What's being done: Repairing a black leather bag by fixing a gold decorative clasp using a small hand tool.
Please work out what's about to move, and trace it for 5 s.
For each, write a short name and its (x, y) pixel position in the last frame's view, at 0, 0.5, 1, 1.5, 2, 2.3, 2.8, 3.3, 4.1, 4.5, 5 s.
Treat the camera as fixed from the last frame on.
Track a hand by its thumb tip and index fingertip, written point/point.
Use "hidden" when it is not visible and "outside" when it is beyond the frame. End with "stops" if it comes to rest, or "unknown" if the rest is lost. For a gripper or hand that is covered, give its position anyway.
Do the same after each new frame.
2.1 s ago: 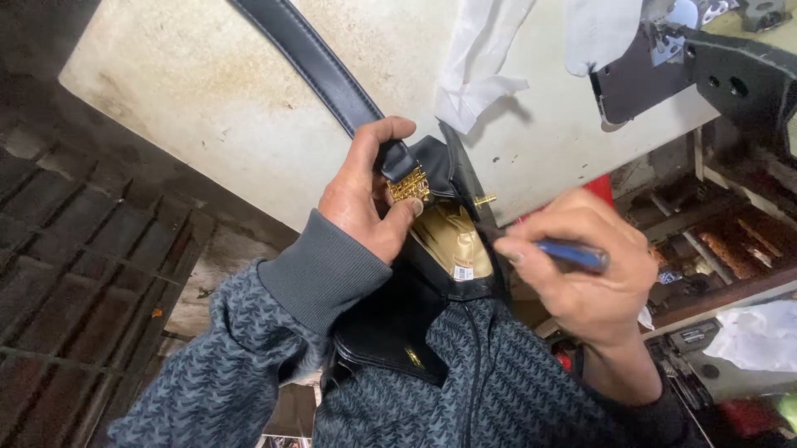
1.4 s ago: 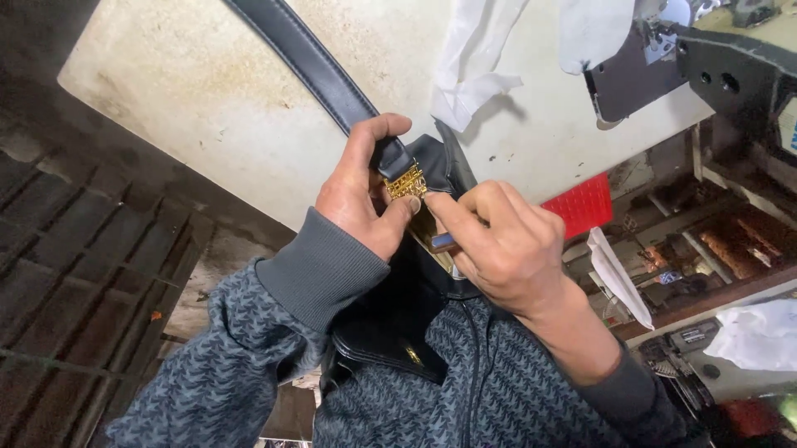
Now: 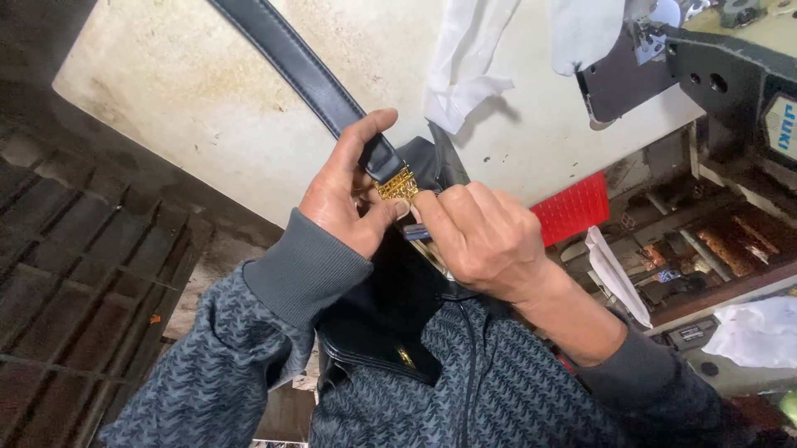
black leather handbag with strap and gold clasp: (405, 266) (406, 270) (407, 273) (415, 272) (424, 262) (417, 264) (409, 266) (416, 264) (417, 260) stops
small blue-handled screwdriver: (418, 233) (418, 231) (430, 219) (448, 220) (545, 276) (454, 237) (423, 227) (438, 204) (445, 183) (453, 178) (456, 175)
right hand: (420, 200)/(428, 197) (413, 209)/(431, 200) (442, 206)/(433, 195) (449, 213)/(438, 197) (524, 267)/(506, 258) (438, 212)/(442, 204) (434, 196)/(429, 199) (429, 206)/(431, 188) (425, 194)/(425, 169) (430, 196)/(426, 191) (423, 194)/(425, 194)

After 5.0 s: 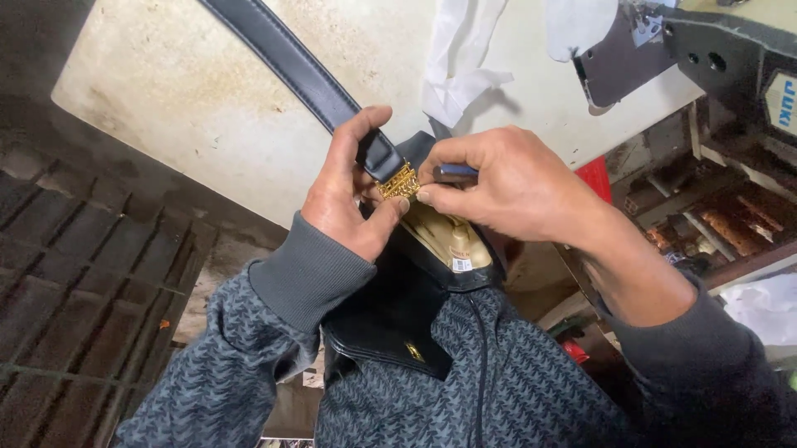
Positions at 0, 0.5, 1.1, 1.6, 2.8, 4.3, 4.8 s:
small blue-handled screwdriver: (456, 172) (454, 180) (450, 187) (447, 199) (485, 227) (471, 229) (476, 229)
right hand: (424, 192)/(426, 192) (423, 199)/(427, 198) (419, 201)/(424, 201) (427, 207)/(419, 188) (465, 238)/(474, 217) (465, 241)/(475, 220) (476, 236)/(483, 218)

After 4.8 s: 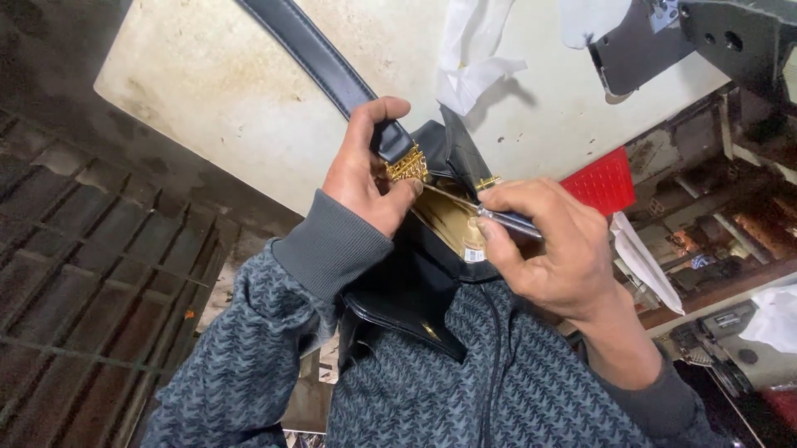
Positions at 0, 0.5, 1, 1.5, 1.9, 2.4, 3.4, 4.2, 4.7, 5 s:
small blue-handled screwdriver: (486, 213) (486, 208) (483, 210) (471, 213) (470, 213) (471, 214) (465, 226) (466, 221) stops
right hand: (486, 220)/(493, 202) (490, 213)/(495, 197) (485, 216)/(492, 206) (474, 223)/(475, 213) (475, 222)/(476, 212) (473, 224)/(476, 215) (467, 243)/(478, 222) (456, 245)/(507, 248) (460, 248)/(511, 252) (478, 239)/(494, 215)

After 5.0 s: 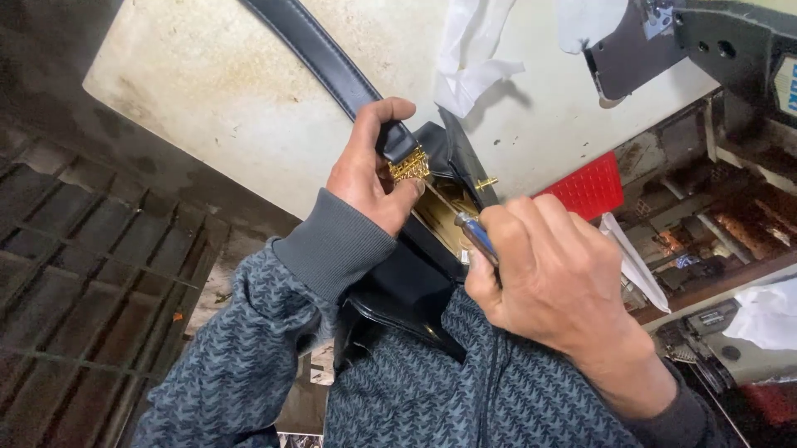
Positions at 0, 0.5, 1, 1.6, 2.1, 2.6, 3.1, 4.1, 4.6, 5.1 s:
black leather handbag with strap and gold clasp: (430, 244) (430, 248) (423, 243) (421, 253) (431, 274) (412, 276) (402, 230) (322, 276) (311, 191) (313, 129)
small blue-handled screwdriver: (466, 223) (568, 200) (449, 73) (452, 91) (454, 105) (556, 332) (514, 358) outside outside (460, 107)
left hand: (417, 177)/(411, 115) (410, 184)/(409, 118) (397, 182)/(393, 123) (406, 190)/(403, 127) (408, 203)/(405, 138) (392, 206)/(377, 128) (364, 178)/(346, 110) (262, 148)/(259, 63) (244, 71)/outside (215, 5)/outside
right hand: (479, 244)/(494, 219) (586, 223)/(620, 245) (422, 66)/(420, 60) (424, 50)/(428, 77) (444, 80)/(444, 82) (546, 322)/(538, 318) (504, 355)/(491, 353) (355, 439)/(349, 445) outside (451, 91)/(449, 103)

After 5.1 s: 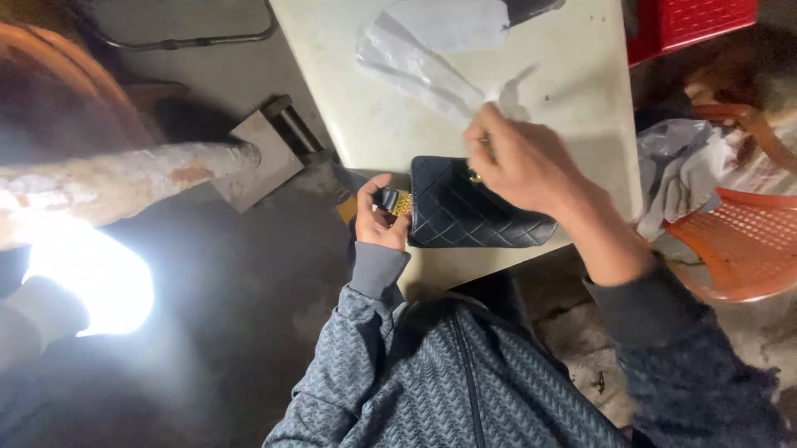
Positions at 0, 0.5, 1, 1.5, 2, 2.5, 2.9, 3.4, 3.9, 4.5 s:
black leather handbag with strap and gold clasp: (471, 207) (461, 217) (441, 224) (443, 221) (441, 223) (442, 223) (442, 221) (443, 219) stops
small blue-handled screwdriver: (483, 142) (457, 269) (432, 194) (429, 201) (438, 205) (436, 205) (436, 200) stops
left hand: (409, 216)/(387, 177) (405, 193)/(380, 169) (402, 192)/(375, 166) (406, 196)/(375, 169) (404, 198)/(371, 169) (406, 199)/(373, 168) (406, 197)/(374, 166) stops
right hand: (474, 145)/(480, 145) (440, 283)/(443, 290) (414, 191)/(414, 186) (415, 187)/(414, 189) (416, 191)/(417, 190) (415, 189)/(416, 189) (416, 187)/(416, 186) stops

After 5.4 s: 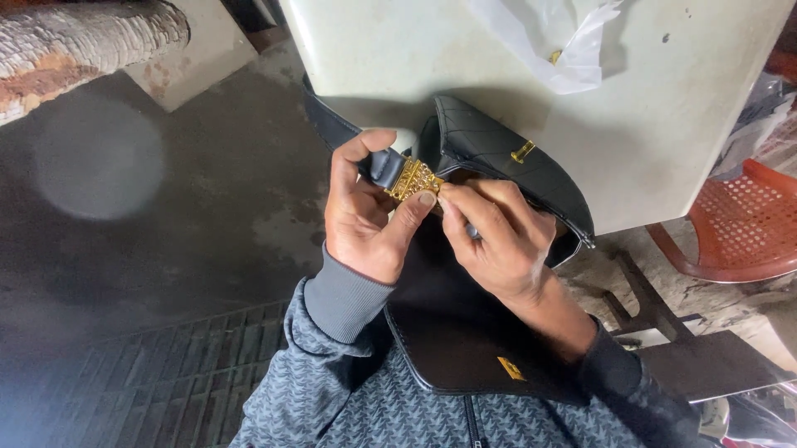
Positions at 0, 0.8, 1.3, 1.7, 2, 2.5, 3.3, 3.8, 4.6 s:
small blue-handled screwdriver: (473, 230) (474, 228) (474, 227) (471, 229) (469, 230) (476, 229) (487, 228) (553, 270) (523, 234)
left hand: (429, 195)/(386, 137) (429, 193)/(390, 136) (430, 193)/(391, 134) (428, 192)/(391, 132) (430, 193)/(390, 136) (429, 193)/(392, 137) (431, 194)/(396, 138) (433, 194)/(403, 144) (431, 202)/(402, 158)
right hand: (451, 192)/(448, 190) (446, 196)/(434, 188) (457, 190)/(447, 183) (457, 188)/(441, 186) (455, 193)/(441, 192) (457, 193)/(440, 190) (464, 198)/(456, 194) (579, 275)/(578, 250) (527, 236)/(556, 228)

